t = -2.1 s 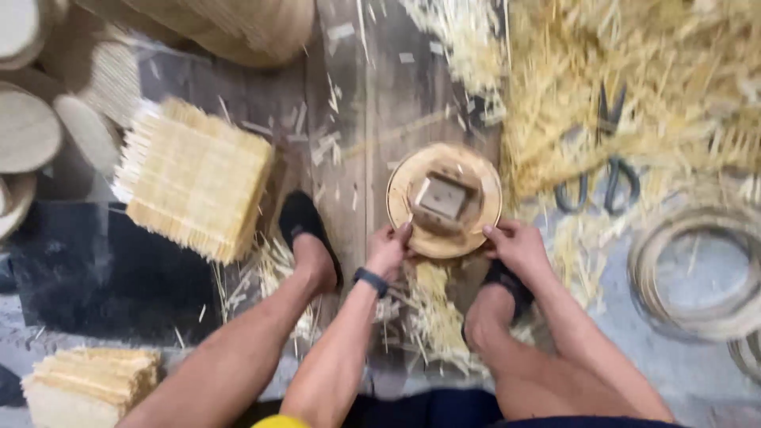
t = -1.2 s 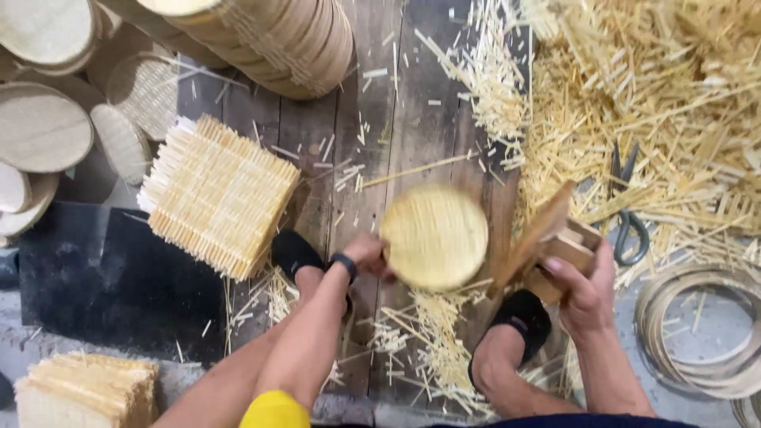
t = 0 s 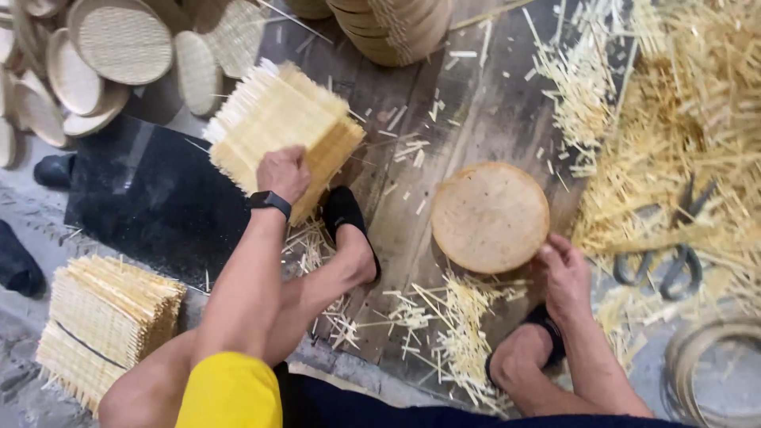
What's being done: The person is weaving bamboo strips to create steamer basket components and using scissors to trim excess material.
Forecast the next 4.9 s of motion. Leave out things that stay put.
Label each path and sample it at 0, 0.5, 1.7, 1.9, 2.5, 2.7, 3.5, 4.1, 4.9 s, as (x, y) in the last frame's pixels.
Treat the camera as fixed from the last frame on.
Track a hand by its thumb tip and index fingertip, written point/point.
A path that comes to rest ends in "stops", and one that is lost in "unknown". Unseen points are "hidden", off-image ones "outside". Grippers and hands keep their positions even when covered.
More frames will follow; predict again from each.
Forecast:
woven bamboo mat: (281, 133) (192, 73) (498, 214) (497, 208) (494, 203) (495, 200) (508, 190) (504, 189) (512, 213)
thin bamboo hoop: hidden hidden hidden hidden hidden hidden (740, 380) outside (584, 336)
left hand: (299, 162)/(302, 163) (140, 114)/(126, 108) (476, 277)/(487, 262) (455, 227)/(446, 204) (430, 203)/(424, 198) (435, 200)/(428, 195) (473, 253)/(509, 218) (480, 252)/(503, 214) (551, 218)/(556, 248)
right hand: (541, 249)/(540, 237) (568, 248)/(561, 244) (582, 232)/(569, 230) (534, 234)/(539, 226) (541, 221)/(563, 215) (542, 218)/(559, 213) (683, 382)/(690, 380) outside (597, 250)/(608, 236)

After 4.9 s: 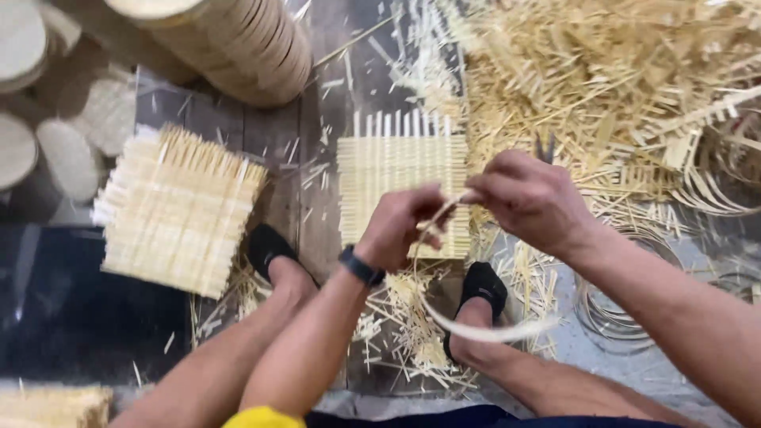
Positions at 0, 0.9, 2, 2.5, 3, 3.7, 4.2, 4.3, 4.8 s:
thin bamboo hoop: (487, 271) (429, 148) hidden (376, 133) (425, 189) (403, 192) (406, 189) (407, 196) (403, 216)
left hand: (434, 182)/(448, 207) (356, 167)/(359, 170) (406, 228)/(407, 206) (335, 196)/(365, 190) (347, 166)/(367, 170) (351, 196)/(349, 188) (356, 193)/(349, 187) (356, 190)/(349, 183) (360, 197)/(352, 188)
right hand: (472, 196)/(476, 182) (524, 143)/(512, 155) outside (530, 62)/(502, 93) (497, 143)/(485, 165) (450, 181)/(455, 172) (453, 182)/(460, 176) (457, 185)/(463, 179) (443, 209)/(457, 191)

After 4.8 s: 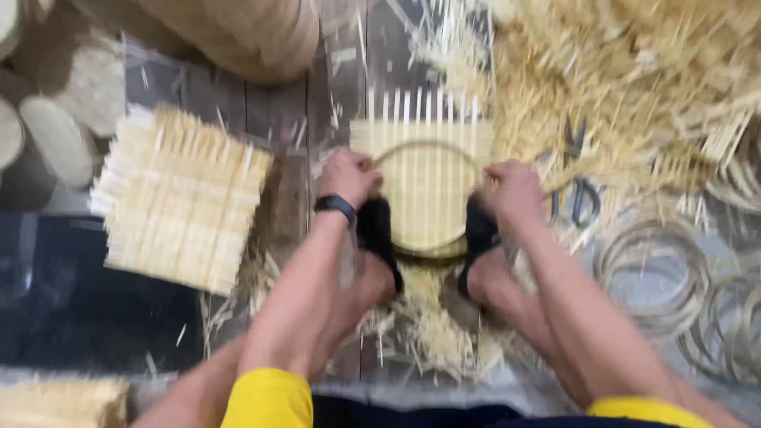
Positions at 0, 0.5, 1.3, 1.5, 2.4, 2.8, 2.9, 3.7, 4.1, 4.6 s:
round wooden mold with block handle: hidden hidden hidden (442, 172) (413, 193) (413, 193) (413, 167) (406, 183) (411, 176) (452, 199)
woven bamboo mat: (423, 184) (448, 162) (451, 159) (480, 182) (448, 188) (444, 167) (444, 135) (429, 153) (445, 161) (480, 200)
thin bamboo hoop: (426, 197) (445, 183) (438, 156) hidden hidden hidden hidden hidden hidden hidden
large metal scissors: (572, 176) (572, 176) (572, 176) (572, 176) (639, 229) (544, 195) (571, 116) (598, 120) (634, 267) (539, 218)
heap of bamboo offcuts: (624, 89) (624, 89) (624, 89) (624, 89) (624, 89) (649, 40) (647, 3) outside (728, 96) (728, 96)
left hand: (379, 174)/(370, 164) (424, 119)/(426, 124) (441, 135)/(433, 108) (436, 195)/(436, 196) (439, 210)/(421, 185) (441, 200)/(421, 178) (437, 187)/(417, 168) (428, 198)/(399, 164) (434, 194)/(394, 141) (474, 216)/(444, 163)
right hand: (471, 191)/(488, 172) (413, 237)/(409, 189) (617, 146)/(621, 152) (614, 228)/(623, 220) (633, 236)/(638, 235) (528, 200)/(533, 204) (550, 127)/(553, 141) (584, 131)/(583, 147) (605, 290)/(622, 300) (527, 239)/(557, 219)

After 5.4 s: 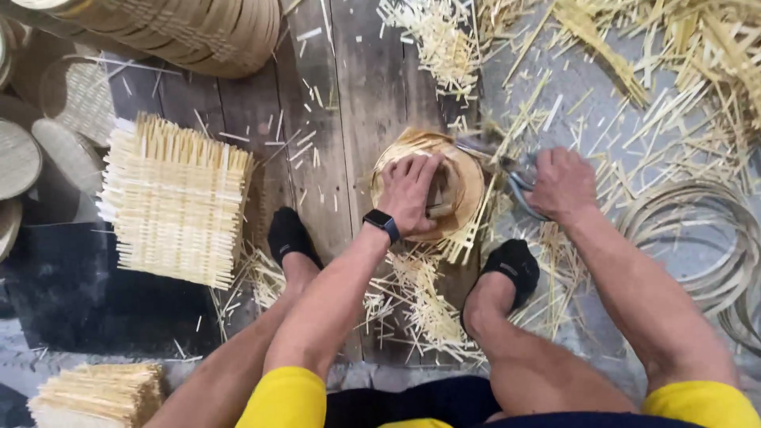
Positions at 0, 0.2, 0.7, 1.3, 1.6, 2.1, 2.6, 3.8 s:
left hand: (436, 224)/(437, 156) (445, 236)/(454, 163) (437, 219)/(432, 150) (432, 223)/(454, 161) (465, 205)/(440, 168) (449, 227)/(457, 186) (450, 229)/(441, 173) (459, 230)/(457, 175)
right hand: (524, 181)/(542, 170) (524, 175)/(537, 167) (539, 183)/(555, 169) (513, 181)/(541, 162) (526, 198)/(550, 168) (528, 185)/(541, 182) (533, 183)/(539, 161) (522, 188)/(539, 159)

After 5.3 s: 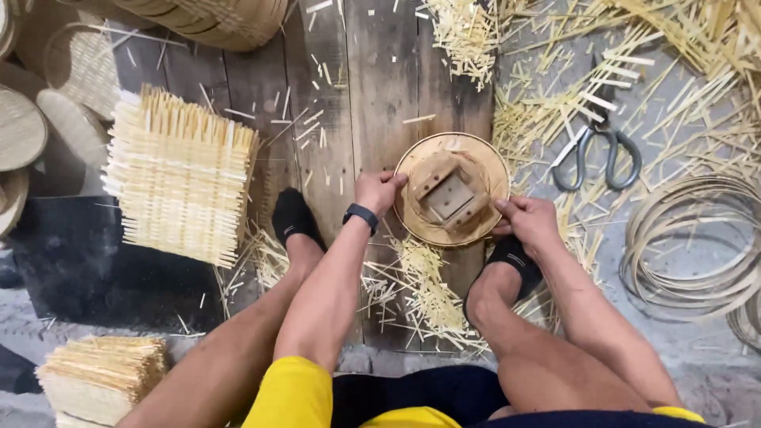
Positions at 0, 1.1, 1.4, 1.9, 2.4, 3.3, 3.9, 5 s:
round wooden mold with block handle: (451, 190) (444, 196) (446, 209) (502, 201) (456, 198) (419, 170) hidden hidden
woven bamboo mat: (452, 190) (442, 186) (439, 198) (419, 168) hidden hidden hidden hidden
woven bamboo mat: (182, 176) (182, 176) (182, 176) (182, 176) (182, 176) (188, 168) (423, 172) (444, 157)
left hand: (403, 177)/(399, 179) (387, 177)/(409, 183) (393, 182)/(407, 190) (377, 178)/(380, 183) (417, 181)/(423, 179) (287, 178)/(291, 172) (370, 173)/(351, 158) (454, 225)/(432, 232)
right hand: (498, 201)/(493, 207) (428, 232)/(438, 174) (435, 243)/(441, 183) (499, 236)/(546, 161) (511, 191)/(483, 172) (507, 175)/(497, 174) (503, 144)/(512, 129) (508, 162)/(521, 147)

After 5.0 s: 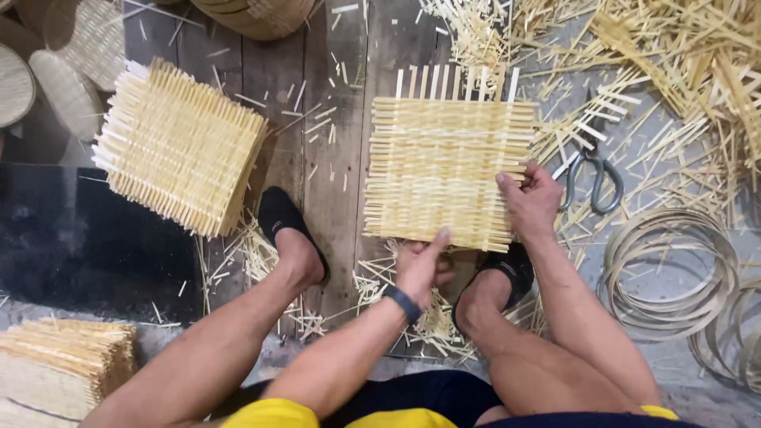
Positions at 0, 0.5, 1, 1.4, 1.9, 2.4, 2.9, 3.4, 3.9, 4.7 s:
thin bamboo hoop: hidden hidden (695, 276) (542, 282) (500, 314) (462, 154) (452, 182) (448, 182) (451, 187) (447, 192)
left hand: (448, 234)/(425, 241) (428, 230)/(434, 232) (512, 280)/(508, 277) (505, 168)/(519, 153) (453, 140)/(442, 214) (353, 143)/(374, 158) (374, 131)/(388, 147) (390, 178)/(383, 169) (394, 185)/(387, 176) (391, 186)/(385, 178)
right hand: (501, 177)/(513, 165) (609, 220)/(637, 221) (688, 283)/(697, 286) (527, 263)/(538, 248) (464, 220)/(457, 212) (577, 143)/(539, 155) (537, 158)/(532, 148) (509, 177)/(517, 166) (511, 184)/(521, 178) (506, 188)/(512, 180)

